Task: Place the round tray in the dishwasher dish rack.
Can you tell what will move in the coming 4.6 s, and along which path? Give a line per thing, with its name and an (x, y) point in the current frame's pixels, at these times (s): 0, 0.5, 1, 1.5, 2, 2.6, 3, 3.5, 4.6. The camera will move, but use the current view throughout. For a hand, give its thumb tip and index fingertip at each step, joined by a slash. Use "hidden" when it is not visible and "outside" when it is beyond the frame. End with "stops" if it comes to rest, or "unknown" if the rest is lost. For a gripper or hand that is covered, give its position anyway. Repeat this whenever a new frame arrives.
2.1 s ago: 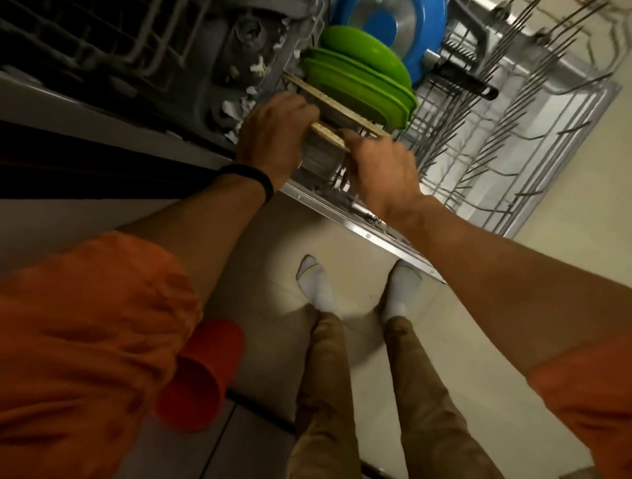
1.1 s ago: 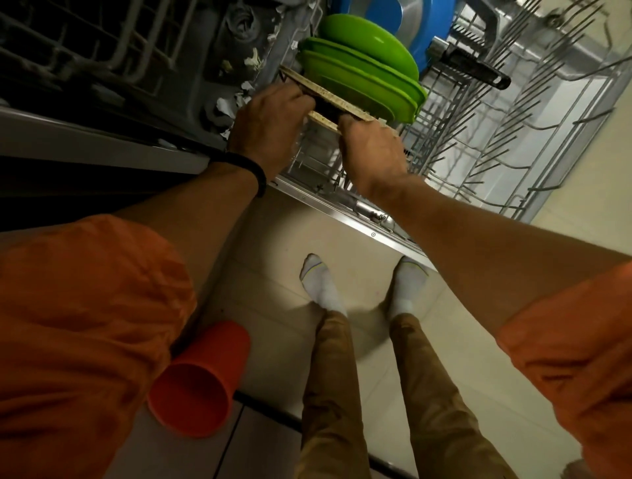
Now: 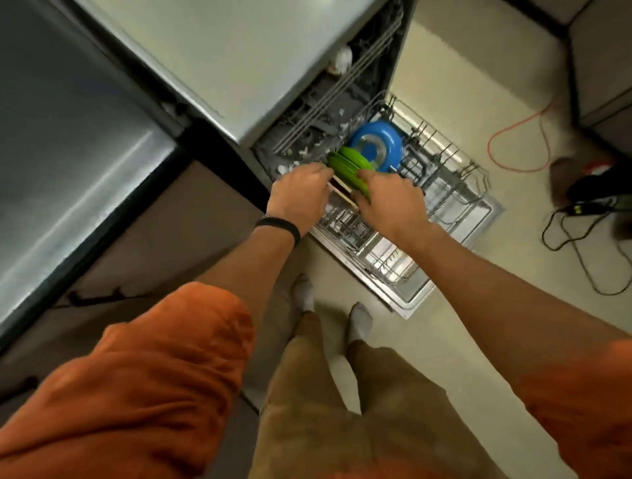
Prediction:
gray speckled round tray: hidden outside outside outside outside (265, 207) (328, 215) (322, 207) (324, 187)
left hand: (329, 184)/(327, 177) (148, 212)/(127, 171) outside outside outside (211, 233)/(233, 220) (295, 218)/(313, 213) (304, 201)/(312, 199) (311, 178)/(316, 177)
right hand: (356, 191)/(361, 175) (181, 215)/(172, 174) outside outside outside (260, 260)/(268, 231) (336, 244)/(335, 226) (328, 217)/(327, 204) (326, 191)/(330, 194)

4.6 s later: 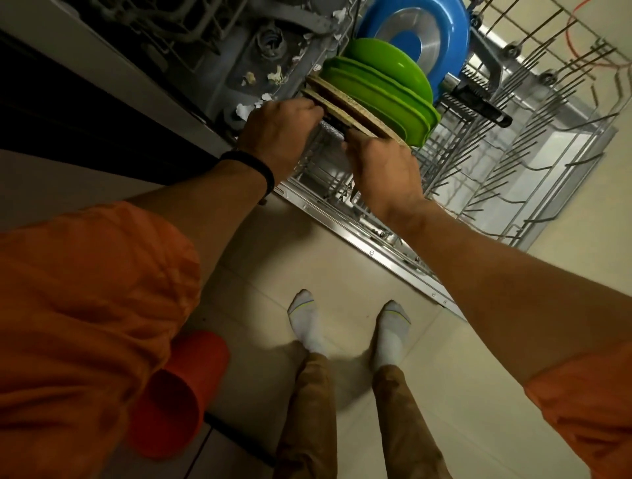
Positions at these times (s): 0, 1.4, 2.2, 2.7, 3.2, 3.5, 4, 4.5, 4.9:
white round tray: hidden hidden hidden hidden hidden hidden (575, 351) (339, 178) (329, 173)

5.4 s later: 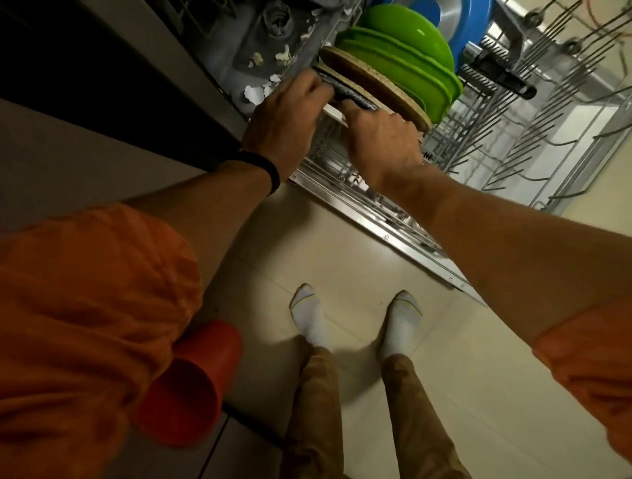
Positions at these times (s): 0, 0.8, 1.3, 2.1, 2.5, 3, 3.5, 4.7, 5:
white round tray: (335, 115) (348, 120) stops
gray speckled round tray: outside outside outside outside outside outside hidden (375, 154) (354, 162)
left hand: (309, 107)/(323, 97) (327, 124)/(340, 106) unknown
right hand: (351, 131)/(349, 111) (401, 135)/(387, 121) unknown

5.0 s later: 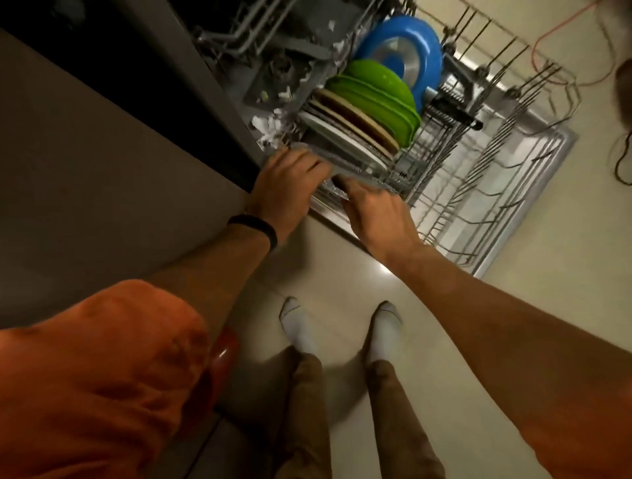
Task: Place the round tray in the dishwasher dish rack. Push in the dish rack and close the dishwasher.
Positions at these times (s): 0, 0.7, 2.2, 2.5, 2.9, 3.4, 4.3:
gray speckled round tray: (338, 174) (331, 157) (315, 162) stops
lower wire dish rack: (425, 148) (425, 148) (425, 148) (425, 148) (425, 148) (430, 139) (345, 68)
left hand: (308, 177)/(322, 169) (307, 145)/(319, 136) (375, 140)/(374, 126) (506, 122)/(495, 112) (590, 139)/(576, 134) (547, 185)/(548, 187) (432, 119)/(425, 102)
right hand: (343, 198)/(336, 171) (342, 165)/(335, 150) (397, 145)/(396, 133) (522, 111)/(511, 103) (617, 142)/(593, 129) (560, 174)/(540, 168) (450, 103)/(434, 91)

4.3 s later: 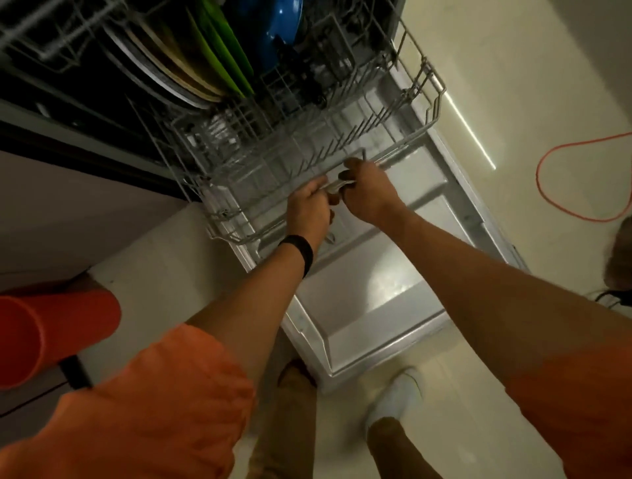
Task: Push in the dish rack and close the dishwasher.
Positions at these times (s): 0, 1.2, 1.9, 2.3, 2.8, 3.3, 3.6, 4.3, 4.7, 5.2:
lower wire dish rack: (276, 99) (255, 68) (253, 72) (253, 72) (253, 72) (253, 72) (253, 72) (253, 72) hidden hidden
steel dishwasher door: (351, 232) (351, 232) (351, 232) (351, 232) (382, 279) (402, 260) (388, 213) outside outside outside
left hand: (319, 199)/(327, 176) (275, 103)/(289, 93) (419, 331)/(439, 320) (406, 371)/(413, 355) (389, 361)/(396, 345) (425, 460)/(417, 408) outside/(403, 408) unknown
right hand: (348, 190)/(345, 167) (304, 105)/(300, 78) (485, 326)/(473, 315) (456, 338)/(448, 334) (445, 353)/(432, 330) (554, 431)/(520, 356) outside/(579, 337) unknown

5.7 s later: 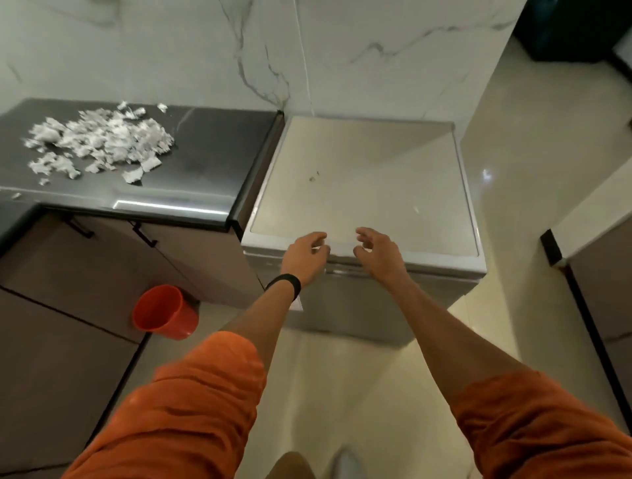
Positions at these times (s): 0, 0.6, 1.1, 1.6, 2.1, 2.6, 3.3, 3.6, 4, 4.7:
left hand: (328, 246)/(327, 236) (259, 101)/(243, 64) (239, 11)/outside outside (263, 2)/outside (251, 52)/(249, 23) (257, 197)/(258, 173) (262, 262)/(269, 224) (266, 267)/(269, 230) (266, 259)/(266, 228)
right hand: (357, 250)/(358, 232) (283, 123)/(284, 84) (250, 36)/outside (264, 10)/outside (277, 23)/(279, 1) (278, 80)/(282, 54) (276, 214)/(283, 193) (302, 266)/(310, 231) (304, 290)/(312, 238) (301, 285)/(312, 237)

